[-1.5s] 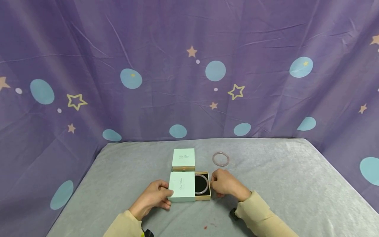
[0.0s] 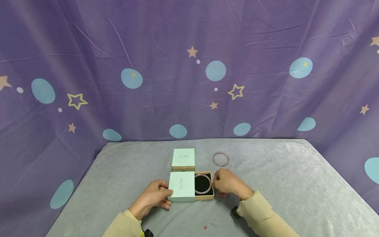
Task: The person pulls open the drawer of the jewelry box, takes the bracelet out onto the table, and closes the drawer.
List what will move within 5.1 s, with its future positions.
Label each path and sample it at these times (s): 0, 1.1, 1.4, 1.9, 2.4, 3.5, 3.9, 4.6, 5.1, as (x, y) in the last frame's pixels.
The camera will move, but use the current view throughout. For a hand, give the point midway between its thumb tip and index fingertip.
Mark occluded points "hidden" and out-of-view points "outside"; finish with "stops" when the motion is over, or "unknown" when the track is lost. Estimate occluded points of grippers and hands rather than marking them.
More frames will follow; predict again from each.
right hand: (213, 185) (213, 185) (213, 185) (214, 185) (215, 185) (213, 175) (211, 174) (199, 178) (195, 181)

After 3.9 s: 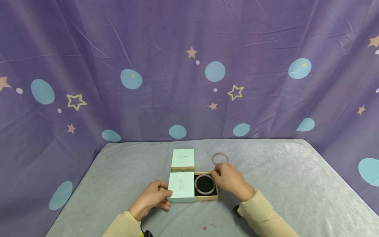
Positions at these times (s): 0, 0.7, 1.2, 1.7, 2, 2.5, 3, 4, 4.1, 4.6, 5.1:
right hand: (210, 174) (198, 178) (194, 181) (194, 184) (194, 185) (194, 186) (195, 186) (194, 185) (194, 185) (195, 185) (197, 182)

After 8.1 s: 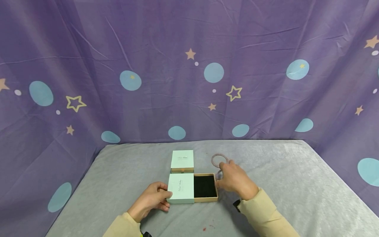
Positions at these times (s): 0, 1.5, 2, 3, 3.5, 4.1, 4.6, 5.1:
right hand: (214, 178) (217, 186) (217, 187) unknown

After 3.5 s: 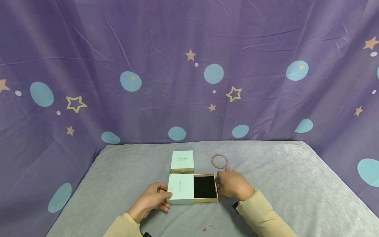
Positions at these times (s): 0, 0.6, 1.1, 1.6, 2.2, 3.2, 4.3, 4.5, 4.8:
right hand: (217, 187) (216, 183) (214, 183) (212, 184) (210, 185) (208, 185) (204, 186) stops

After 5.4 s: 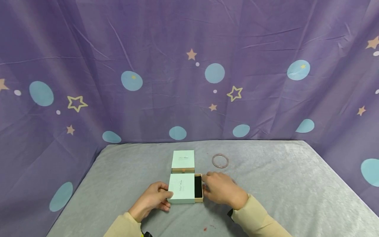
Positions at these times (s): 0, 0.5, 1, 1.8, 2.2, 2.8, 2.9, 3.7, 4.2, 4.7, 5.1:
right hand: (202, 187) (200, 187) (200, 188) (198, 190) (198, 191) (197, 191) (197, 190) (197, 191) (197, 193) (195, 194) (194, 194)

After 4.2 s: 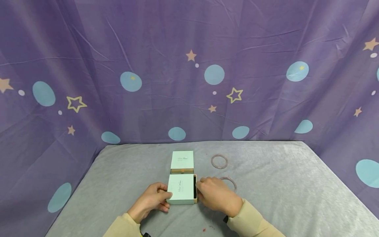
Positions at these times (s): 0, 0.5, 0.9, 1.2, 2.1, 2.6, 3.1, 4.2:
right hand: (196, 193) (194, 194) (193, 194) (193, 195) (193, 195) (193, 190) (188, 177) (186, 179)

